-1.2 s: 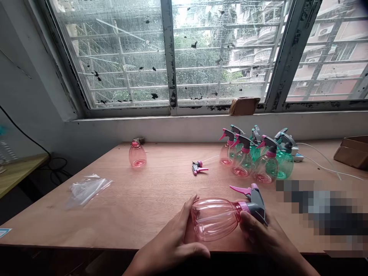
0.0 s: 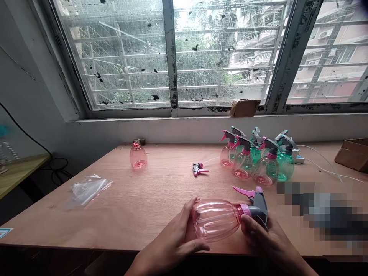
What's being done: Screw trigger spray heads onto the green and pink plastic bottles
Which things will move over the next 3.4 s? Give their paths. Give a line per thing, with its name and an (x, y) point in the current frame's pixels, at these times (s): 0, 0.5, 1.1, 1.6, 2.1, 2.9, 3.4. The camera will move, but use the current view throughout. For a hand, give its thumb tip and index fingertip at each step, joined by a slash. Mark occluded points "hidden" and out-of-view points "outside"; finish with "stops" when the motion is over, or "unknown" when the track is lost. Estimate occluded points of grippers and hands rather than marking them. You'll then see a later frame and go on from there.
pink plastic bottle: (217, 219) (215, 220) (216, 222) (211, 215) (208, 209) (210, 211) (213, 215)
grey and pink trigger spray head: (256, 205) (259, 208) (260, 206) (252, 203) (246, 189) (249, 195) (255, 201)
left hand: (206, 250)/(198, 198) (201, 228)/(199, 198) (206, 234)/(205, 202) (202, 236)/(199, 197) (201, 229)/(194, 195) (201, 231)/(196, 194) (204, 238)/(198, 197)
right hand: (241, 212)/(244, 222) (246, 217)/(244, 217) (245, 218)/(244, 223) (238, 218)/(233, 203) (270, 188)/(286, 178) (246, 216)/(232, 203) (243, 210)/(237, 205)

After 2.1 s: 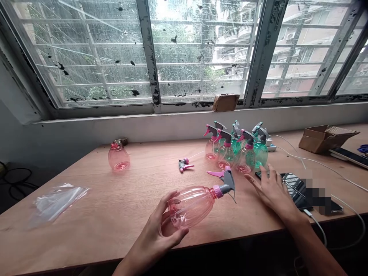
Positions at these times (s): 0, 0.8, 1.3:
pink plastic bottle: (191, 205) (193, 208) (196, 211)
grey and pink trigger spray head: (227, 182) (229, 187) (234, 192)
left hand: (185, 227)/(178, 193) (186, 229)/(179, 193) (188, 235)/(182, 196)
right hand: (248, 178)/(261, 167) (226, 208)/(214, 196) (223, 202)/(219, 198)

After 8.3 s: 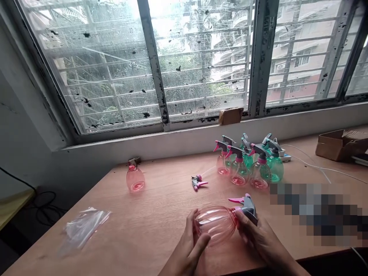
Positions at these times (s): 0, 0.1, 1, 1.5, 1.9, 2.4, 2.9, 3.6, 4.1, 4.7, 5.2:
pink plastic bottle: (215, 225) (215, 227) (218, 231) (216, 234) (217, 232) (217, 233) (217, 232) (216, 235) (216, 232) stops
left hand: (207, 236)/(198, 209) (211, 243)/(198, 209) (207, 247)/(199, 214) outside/(196, 211) (216, 269)/(196, 211) (212, 263)/(195, 211) (208, 250)/(198, 213) (217, 272)/(200, 222) (211, 255)/(200, 214) (215, 266)/(199, 217) (207, 254)/(195, 214)
right hand: (235, 210)/(238, 227) (236, 210)/(239, 226) (239, 210)/(245, 228) (236, 212)/(241, 227) (237, 212)/(244, 230) (237, 211)/(245, 231) (237, 211)/(245, 233) (236, 215)/(244, 236) (237, 213)/(241, 230) (237, 216)/(243, 233) (238, 219)/(234, 219)

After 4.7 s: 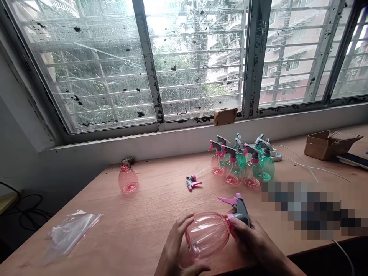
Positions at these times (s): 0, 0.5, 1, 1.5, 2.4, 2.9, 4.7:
pink plastic bottle: (208, 235) (207, 235) (205, 238) (209, 242) (210, 236) (216, 232) (213, 175)
grey and pink trigger spray head: (239, 209) (242, 211) (243, 217) (247, 224) (238, 207) (227, 194) (213, 153)
left hand: (208, 268)/(193, 219) (199, 257)/(188, 216) (193, 245)/(188, 214) outside/(193, 219) (214, 272)/(193, 216) outside/(204, 225) (133, 177)/(128, 173)
right hand: (230, 217)/(236, 233) (231, 219)/(227, 220) (232, 226)/(225, 225) (230, 221)/(238, 234) (234, 224)/(233, 223) (222, 227)/(216, 209) (202, 188)/(188, 178)

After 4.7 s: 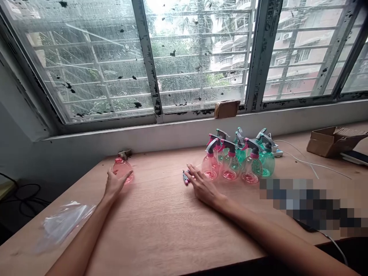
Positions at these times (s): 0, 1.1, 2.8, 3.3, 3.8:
pink plastic bottle: (122, 171) (156, 179) hidden hidden (202, 227)
grey and pink trigger spray head: (187, 177) (168, 210) hidden hidden (237, 218)
left hand: (127, 170)/(123, 166) (162, 185)/(155, 173) unknown
right hand: (198, 182)/(184, 172) (174, 206)/(162, 200) unknown

